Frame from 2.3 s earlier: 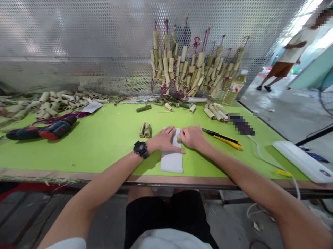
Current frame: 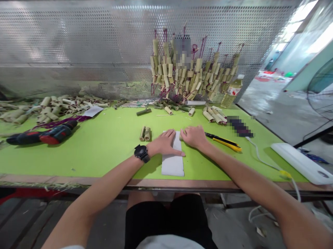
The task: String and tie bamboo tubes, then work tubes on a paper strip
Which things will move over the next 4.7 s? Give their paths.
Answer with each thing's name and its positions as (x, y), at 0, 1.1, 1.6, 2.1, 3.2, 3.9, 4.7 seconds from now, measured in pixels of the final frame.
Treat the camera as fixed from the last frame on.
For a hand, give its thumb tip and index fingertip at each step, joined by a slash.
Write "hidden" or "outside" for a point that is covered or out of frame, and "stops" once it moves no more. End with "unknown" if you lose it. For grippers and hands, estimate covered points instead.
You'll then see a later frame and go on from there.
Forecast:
short pale bamboo tube: (184, 136) (183, 137) (182, 141) (181, 145) (184, 138) (187, 143) (187, 137)
right hand: (181, 132)/(186, 139) (180, 132)/(186, 139) (179, 134)/(185, 141) (177, 137)/(185, 144) (179, 133)/(187, 140) (187, 131)/(184, 147) (178, 136)/(183, 142)

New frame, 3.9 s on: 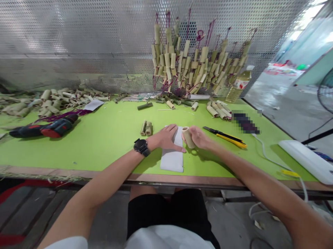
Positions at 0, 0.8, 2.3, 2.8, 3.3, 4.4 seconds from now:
short pale bamboo tube: (188, 138) (189, 132) (192, 126) (188, 131) (191, 130) (182, 132)
right hand: (190, 125)/(185, 142) (179, 131)/(185, 137) (194, 115)/(186, 129) (178, 133)/(182, 134) (179, 131)/(180, 130) (181, 124)/(185, 130)

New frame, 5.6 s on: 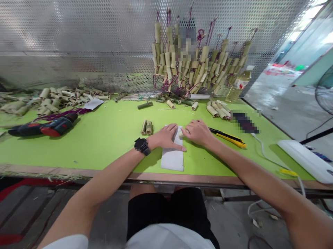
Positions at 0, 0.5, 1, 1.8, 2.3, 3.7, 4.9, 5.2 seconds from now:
short pale bamboo tube: (185, 134) (187, 123) (190, 122) (184, 130) stops
right hand: (181, 128)/(187, 134) (180, 125)/(189, 130) (185, 122)/(184, 122) (184, 134)/(183, 129) (182, 128)/(185, 131) (183, 126)/(186, 133) stops

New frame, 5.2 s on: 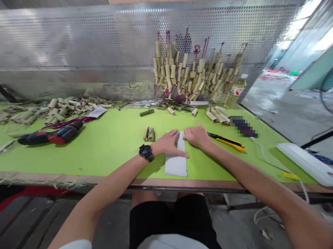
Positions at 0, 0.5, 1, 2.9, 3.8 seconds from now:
short pale bamboo tube: (187, 136) (187, 145) (188, 145) (193, 136) (189, 137)
right hand: (185, 133)/(189, 138) (184, 136)/(189, 143) (186, 136)/(190, 143) (179, 138)/(188, 143) (187, 125)/(191, 138)

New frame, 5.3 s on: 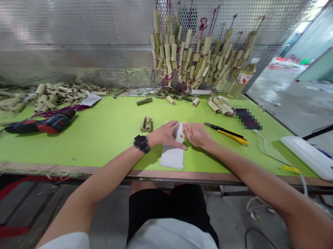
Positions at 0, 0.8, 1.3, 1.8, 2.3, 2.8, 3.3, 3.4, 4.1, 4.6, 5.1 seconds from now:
short pale bamboo tube: (185, 135) (187, 129) (188, 127) (186, 128) (190, 121) (189, 123) (188, 128) (187, 129) (185, 127) (186, 130) (185, 136)
left hand: (186, 150)/(181, 123) (187, 150)/(182, 122) (187, 149)/(184, 124) (188, 146)/(183, 122) (189, 130)/(180, 132) (185, 128)/(181, 129) (182, 134)/(182, 132) (185, 138)/(182, 131) (188, 146)/(179, 123) stops
right hand: (180, 123)/(183, 135) (185, 117)/(189, 136) (183, 116)/(182, 128) (184, 115)/(180, 127) (192, 111)/(188, 120) (190, 112)/(193, 119) (185, 120)/(189, 130) (183, 122)/(188, 130) (182, 122)/(186, 130) (183, 124)/(187, 132) (183, 125)/(187, 132)

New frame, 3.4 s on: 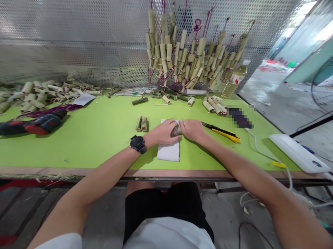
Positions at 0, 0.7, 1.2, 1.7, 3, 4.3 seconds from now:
short pale bamboo tube: (182, 129) (181, 126) (182, 130) (181, 135) (180, 137) (179, 127)
left hand: (180, 137)/(178, 130) (184, 145)/(175, 122) (184, 147)/(177, 123) stops

